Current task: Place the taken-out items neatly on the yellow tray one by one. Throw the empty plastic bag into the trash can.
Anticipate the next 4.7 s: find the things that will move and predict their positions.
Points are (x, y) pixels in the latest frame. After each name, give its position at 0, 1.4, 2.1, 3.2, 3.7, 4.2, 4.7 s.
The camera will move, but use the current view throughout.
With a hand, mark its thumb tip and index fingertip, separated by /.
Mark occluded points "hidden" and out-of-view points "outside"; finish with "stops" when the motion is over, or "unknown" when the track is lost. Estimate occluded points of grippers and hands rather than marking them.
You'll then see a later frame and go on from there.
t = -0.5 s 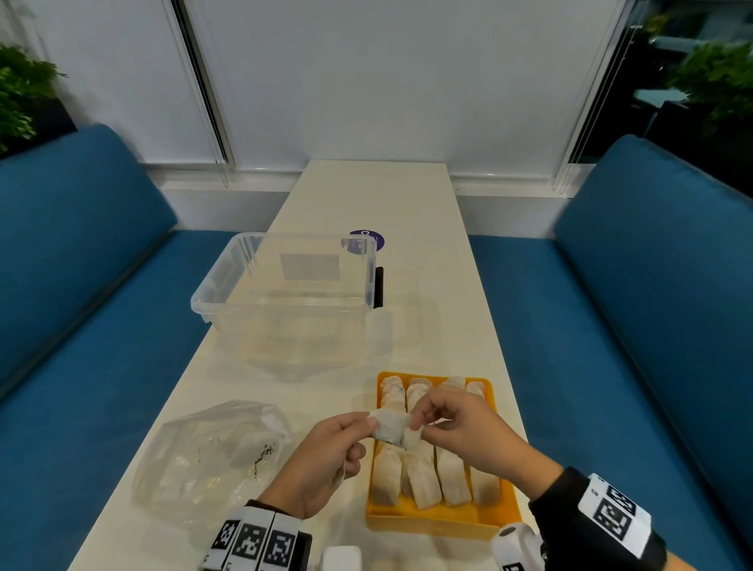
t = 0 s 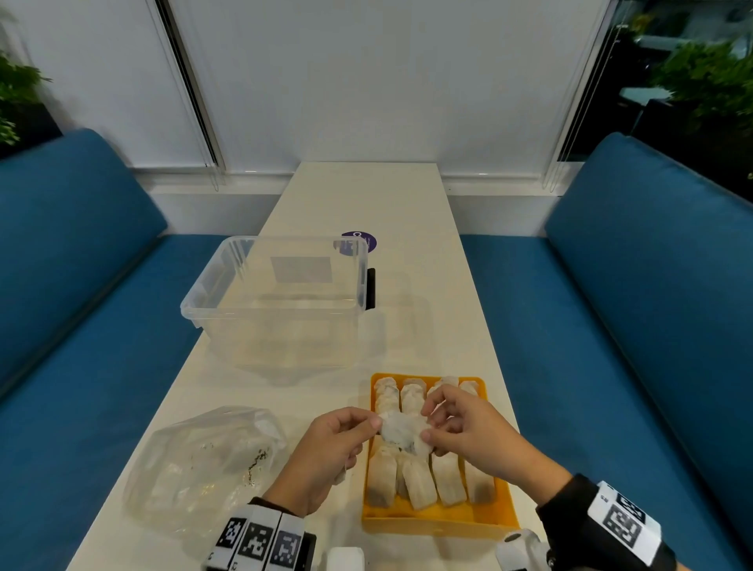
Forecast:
white tea bag: (402, 431) (457, 496) (451, 487) stops
white tea bag: hidden (362, 470) (370, 433) (377, 490) (370, 493) stops
clear plastic bag: (205, 469) (205, 469) (205, 469) (205, 469) (205, 469) (220, 443) (205, 420)
left hand: (378, 417)/(383, 422) (351, 459)/(387, 419) (370, 434)/(373, 395) outside (132, 499)/(134, 489) (157, 473)/(146, 473) (153, 423)/(188, 404)
right hand: (418, 432)/(419, 415) (444, 474)/(439, 472) (386, 436)/(391, 436) (372, 456)/(372, 458) (291, 453)/(308, 435) (334, 417)/(332, 415) (296, 407)/(301, 394)

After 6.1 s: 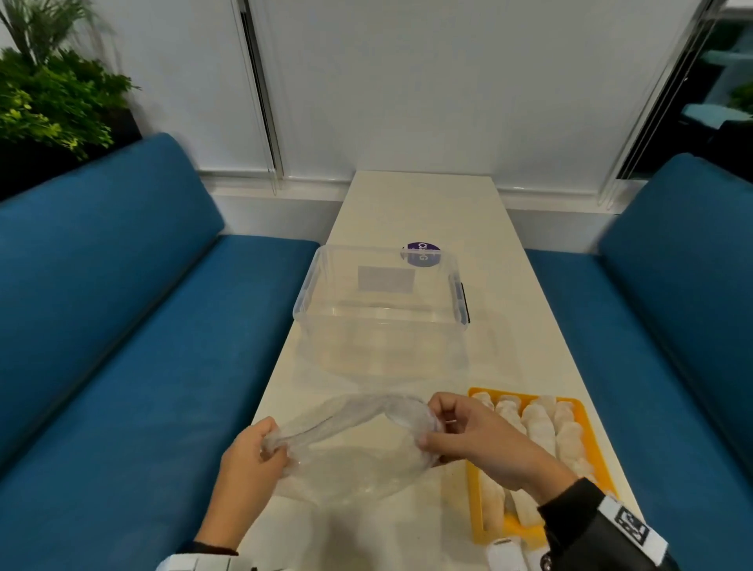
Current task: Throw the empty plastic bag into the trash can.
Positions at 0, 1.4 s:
clear plastic bag: (353, 447) (344, 401)
left hand: (280, 443)/(265, 460) (333, 418)/(326, 400)
right hand: (418, 442)/(433, 430) (388, 453)/(374, 398)

